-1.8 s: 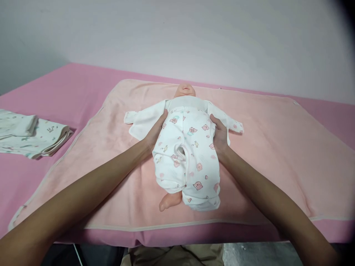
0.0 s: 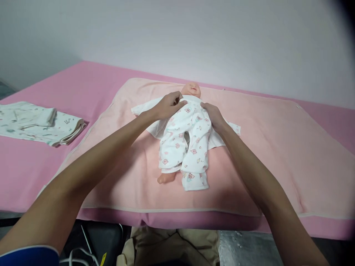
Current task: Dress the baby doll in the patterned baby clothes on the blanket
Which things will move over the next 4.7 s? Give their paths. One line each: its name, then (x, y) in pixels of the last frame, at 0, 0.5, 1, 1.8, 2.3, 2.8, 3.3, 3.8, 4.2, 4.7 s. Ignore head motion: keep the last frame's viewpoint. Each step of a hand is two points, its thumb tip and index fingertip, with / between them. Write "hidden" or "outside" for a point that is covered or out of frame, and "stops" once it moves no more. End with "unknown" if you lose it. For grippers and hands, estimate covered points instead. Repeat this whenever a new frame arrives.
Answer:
left hand: (190, 103)/(180, 105) (183, 103)/(177, 104) (161, 173)/(158, 171) (162, 175)/(159, 166) (187, 200)/(196, 181) (184, 191)/(196, 178) (188, 189)/(192, 178) (183, 193)/(187, 189) (188, 211)/(201, 188) (156, 189)/(161, 174)
right hand: (198, 102)/(204, 110) (198, 104)/(200, 103) (181, 170)/(179, 170) (181, 182)/(183, 187) (202, 194)/(206, 180) (203, 193)/(207, 182) (201, 190)/(204, 190) (214, 201)/(213, 199) (203, 209)/(192, 195) (210, 195)/(210, 193)

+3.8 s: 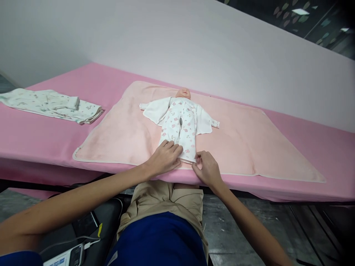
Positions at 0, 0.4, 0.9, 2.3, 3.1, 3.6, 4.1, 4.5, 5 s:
white pink-patterned baby shirt: (158, 109) (158, 109) (158, 109) (158, 113) (159, 111) (159, 114) (158, 110) (161, 106) (182, 108)
left hand: (176, 156)/(179, 155) (179, 167)/(188, 152) (158, 155)/(161, 146) (171, 111)/(174, 103) (173, 103)/(172, 105) (173, 102)/(171, 100) unknown
right hand: (196, 162)/(196, 160) (189, 167)/(182, 153) (194, 161)/(194, 159) (191, 112)/(192, 110) (191, 109)/(191, 109) (195, 106)/(195, 106) (205, 129)/(211, 131) (208, 114)/(211, 118) (195, 131)/(198, 131)

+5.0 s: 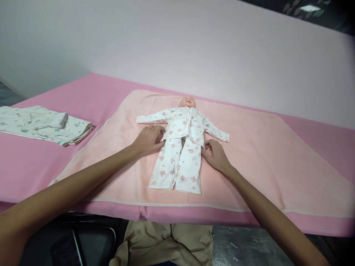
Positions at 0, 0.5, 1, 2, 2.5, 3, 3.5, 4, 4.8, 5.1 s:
white pink-patterned baby shirt: (185, 124) (183, 128) stops
left hand: (165, 142)/(163, 135) (158, 144)/(155, 139) (181, 123)/(178, 120) (184, 127)/(181, 129) (184, 127)/(182, 129) (188, 128)/(183, 128) (187, 123)/(182, 120) (187, 116)/(179, 117) (187, 116)/(184, 119) (191, 116)/(182, 118)
right hand: (201, 149)/(206, 150) (205, 153)/(214, 156) (190, 127)/(199, 131) (187, 128)/(190, 126) (187, 127)/(189, 125) (186, 128)/(190, 126) (191, 123)/(190, 118) (189, 114)/(190, 114) (188, 117)/(189, 115) (189, 118)/(190, 115)

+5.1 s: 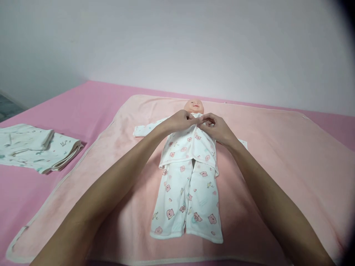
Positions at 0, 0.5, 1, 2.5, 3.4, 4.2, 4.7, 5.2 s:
white pink-patterned baby pants: (189, 190) (189, 190) (189, 190) (189, 190) (189, 190) (193, 192) (196, 201) (194, 196)
left hand: (200, 124)/(189, 127) (198, 125)/(193, 126) (192, 114)/(190, 111) (193, 116)/(192, 113) (177, 132)/(174, 128) (183, 213)/(168, 208) (194, 232)/(184, 228) (173, 237)/(162, 214)
right hand: (198, 126)/(199, 122) (198, 124)/(200, 122) (201, 118)/(200, 112) (196, 115)/(198, 112) (211, 141)/(217, 134) (205, 213)/(209, 207) (204, 227)/(202, 221) (213, 233)/(240, 248)

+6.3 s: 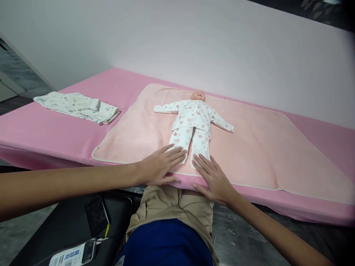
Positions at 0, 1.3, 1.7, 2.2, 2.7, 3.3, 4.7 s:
left hand: (181, 181)/(190, 162) (196, 110)/(194, 113) (197, 106)/(195, 109) (198, 106)/(192, 108) (198, 105)/(196, 107) (201, 103)/(196, 105) (198, 102)/(195, 103)
right hand: (195, 185)/(191, 161) (196, 110)/(198, 116) (197, 107)/(201, 110) (197, 106)/(198, 108) (199, 107)/(201, 108) (201, 104)/(201, 105) (198, 100)/(198, 103)

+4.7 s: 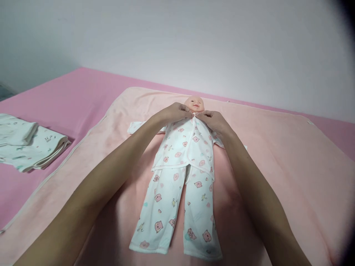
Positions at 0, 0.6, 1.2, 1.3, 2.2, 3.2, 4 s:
white pink-patterned baby pants: (181, 198) (181, 198) (181, 198) (181, 198) (184, 176) (183, 199) (185, 225)
white pink-patterned baby shirt: (187, 144) (187, 147) (198, 169) (201, 180) (123, 217) stops
left hand: (194, 118)/(190, 118) (194, 113)/(192, 113) (186, 158)/(185, 157) (187, 154)/(182, 155) (194, 129)/(185, 120) (180, 193)/(171, 168) (166, 260)/(163, 212)
right hand: (194, 114)/(195, 118) (198, 113)/(199, 114) (197, 158)/(196, 156) (206, 149)/(209, 157) (198, 128)/(205, 122) (196, 187)/(205, 172) (196, 253)/(205, 228)

